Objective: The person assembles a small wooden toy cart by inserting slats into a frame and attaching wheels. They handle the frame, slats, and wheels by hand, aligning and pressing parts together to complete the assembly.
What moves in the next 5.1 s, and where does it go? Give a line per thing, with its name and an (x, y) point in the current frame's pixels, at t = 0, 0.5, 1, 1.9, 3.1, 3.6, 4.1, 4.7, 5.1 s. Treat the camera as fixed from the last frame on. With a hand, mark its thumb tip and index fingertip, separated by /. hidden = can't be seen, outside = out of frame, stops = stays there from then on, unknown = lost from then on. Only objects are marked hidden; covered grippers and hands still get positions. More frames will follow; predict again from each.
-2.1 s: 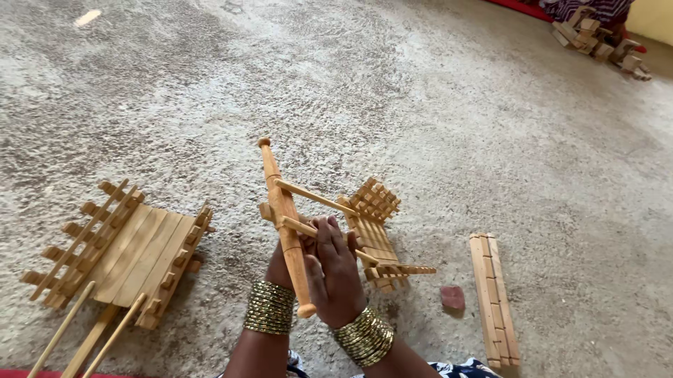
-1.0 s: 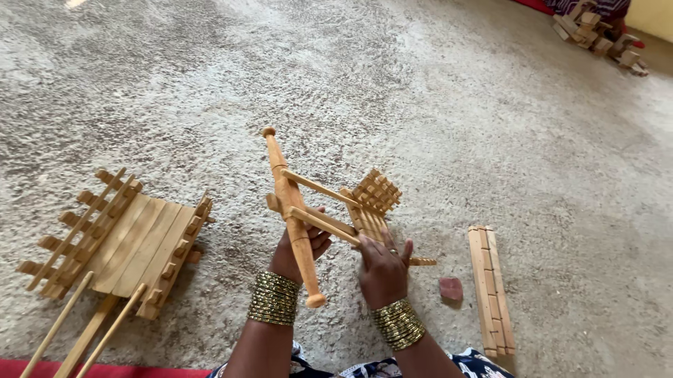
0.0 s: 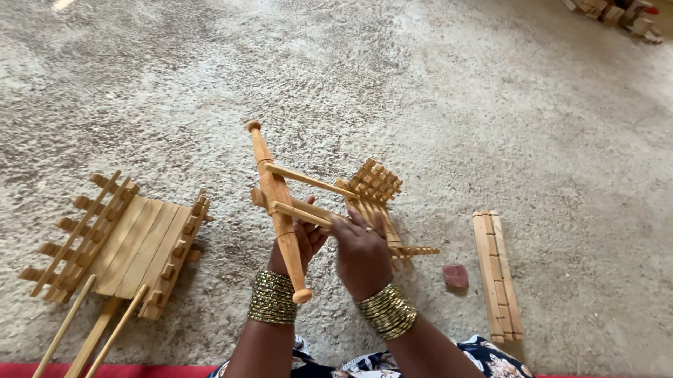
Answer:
wooden toy cart with yoke: (332, 213) (332, 217) (327, 218) (331, 215) (324, 214) (316, 214) (332, 213) stops
left hand: (297, 214)/(312, 201) (294, 213)/(310, 201) (289, 215)/(305, 206) (301, 210)/(313, 200) (300, 214)/(313, 206) (300, 209)/(319, 210) (306, 210)/(318, 201) (301, 209)/(318, 200) (284, 208)/(309, 194)
right hand: (339, 228)/(331, 218) (367, 242)/(361, 234) (345, 232)/(336, 228) (340, 186)/(338, 196) (321, 184)/(321, 189) (298, 174)/(291, 176) (337, 186)/(336, 192) (337, 187)/(325, 182) (291, 269)/(280, 267)

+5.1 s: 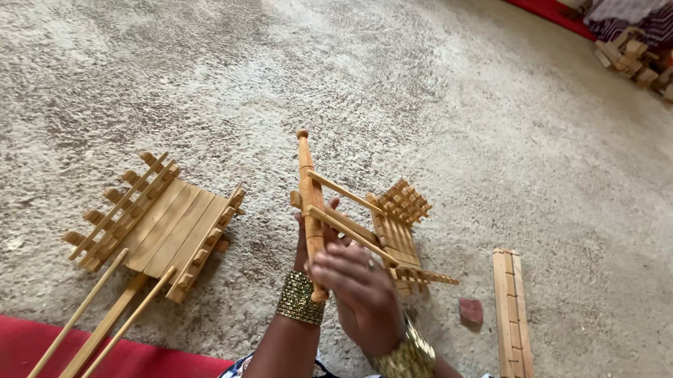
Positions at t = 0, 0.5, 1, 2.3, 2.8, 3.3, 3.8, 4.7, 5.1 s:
wooden toy cart with yoke: (357, 229) (357, 224) (359, 229) (372, 214) (365, 230) (366, 232) (365, 231) (387, 210) (385, 210)
small reddish sandpaper piece: hidden hidden (307, 251) (337, 231) (332, 242) (326, 254) (321, 267) hidden hidden
left hand: (310, 214)/(336, 204) (308, 214)/(334, 203) (303, 212)/(331, 201) (306, 213)/(344, 206) (307, 212)/(340, 204) (312, 209)/(340, 199) (310, 211)/(333, 197) (283, 203)/(291, 180) (284, 206)/(292, 183)
right hand: (321, 275)/(311, 271) (317, 253)/(310, 249) (317, 253)/(305, 240) (347, 240)/(344, 226) (331, 260)/(319, 251) (323, 277)/(310, 272) (332, 263)/(317, 265) (301, 209)/(293, 200) (301, 209)/(295, 203)

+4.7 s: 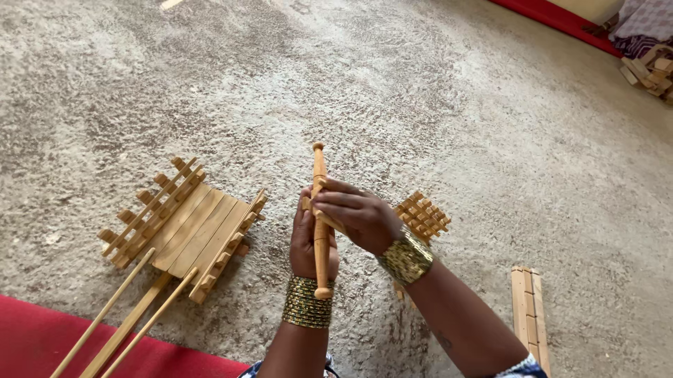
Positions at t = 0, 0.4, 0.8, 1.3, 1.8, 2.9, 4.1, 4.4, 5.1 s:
wooden toy cart with yoke: (405, 223) (403, 223) (405, 218) (402, 226) (401, 235) (369, 238) (370, 240) (371, 241) (360, 236)
left hand: (303, 211)/(311, 189) (304, 214)/(312, 191) (301, 211)/(311, 190) (303, 217)/(309, 194) (297, 218)/(304, 198) (311, 218)/(321, 195) (313, 218)/(323, 195) (310, 216)/(319, 192) (302, 222)/(312, 211)
right hand: (321, 218)/(313, 208) (320, 218)/(315, 211) (317, 210)/(311, 205) (332, 217)/(324, 212) (333, 220)/(326, 212) (322, 162)/(310, 168) (360, 199)/(348, 193) (387, 210)/(371, 211) (370, 247)/(365, 244)

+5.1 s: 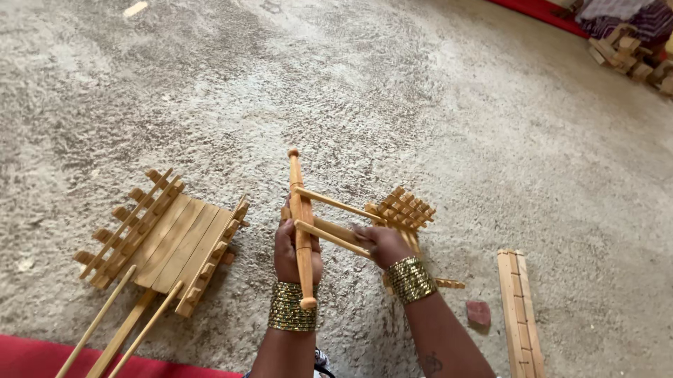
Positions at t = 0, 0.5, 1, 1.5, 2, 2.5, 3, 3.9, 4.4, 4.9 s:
wooden toy cart with yoke: (347, 233) (337, 232) (354, 214) (354, 237) (340, 226) (354, 215) (373, 237) (371, 246) (350, 245) (307, 252)
left hand: (288, 224)/(298, 212) (280, 225)/(289, 214) (282, 221)/(295, 212) (286, 222)/(294, 214) (279, 221)/(289, 212) (284, 222)/(294, 209) (326, 222)/(320, 192) (299, 244)/(295, 204) (297, 249)/(302, 216) (310, 250)/(297, 250)
right hand: (359, 243)/(354, 241) (349, 246)/(335, 235) (319, 233)/(307, 223) (372, 252)/(366, 244) (350, 242)/(337, 235) (326, 230)/(314, 217) (391, 262)/(387, 247) (341, 259)/(339, 238) (404, 331)/(391, 313) (425, 299)/(423, 285)

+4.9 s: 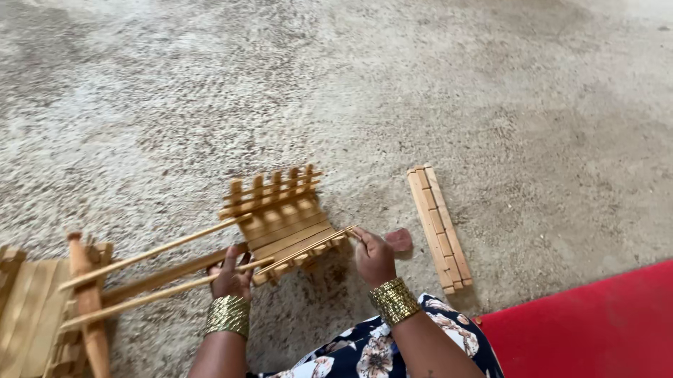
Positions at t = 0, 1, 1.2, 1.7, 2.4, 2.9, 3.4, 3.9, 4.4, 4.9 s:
wooden toy cart with yoke: (233, 250) (244, 236) (247, 233) (256, 227) stops
left hand: (233, 247)/(224, 251) (248, 256)/(236, 241) (250, 257)/(238, 229) (257, 254)/(248, 224) stops
right hand: (363, 243)/(358, 230) (344, 256)/(331, 253) (325, 268)/(303, 262) (321, 283)/(306, 278) (338, 277)/(314, 267) (363, 266)/(361, 258) (357, 253)/(350, 248) (321, 272)/(305, 261) (350, 266)/(354, 266) (354, 262)/(349, 253)

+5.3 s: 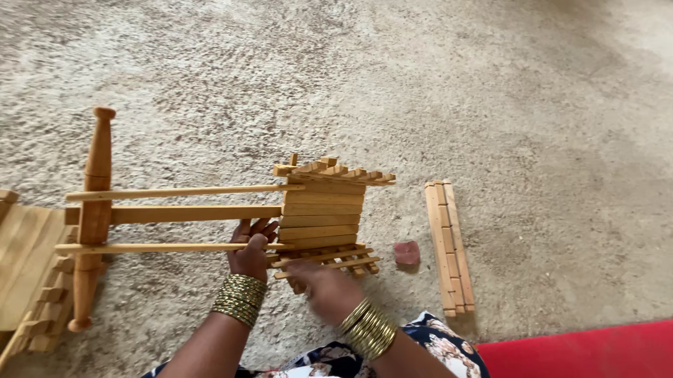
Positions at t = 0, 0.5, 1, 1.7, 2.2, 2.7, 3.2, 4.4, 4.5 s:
right hand: (323, 294)/(293, 275) (337, 280)/(332, 276) (356, 265)/(357, 258) (344, 257)/(348, 262) (343, 253)/(338, 253) (306, 267)/(292, 262) (321, 268)/(311, 256) (336, 263)/(327, 260) (316, 273)/(293, 262)

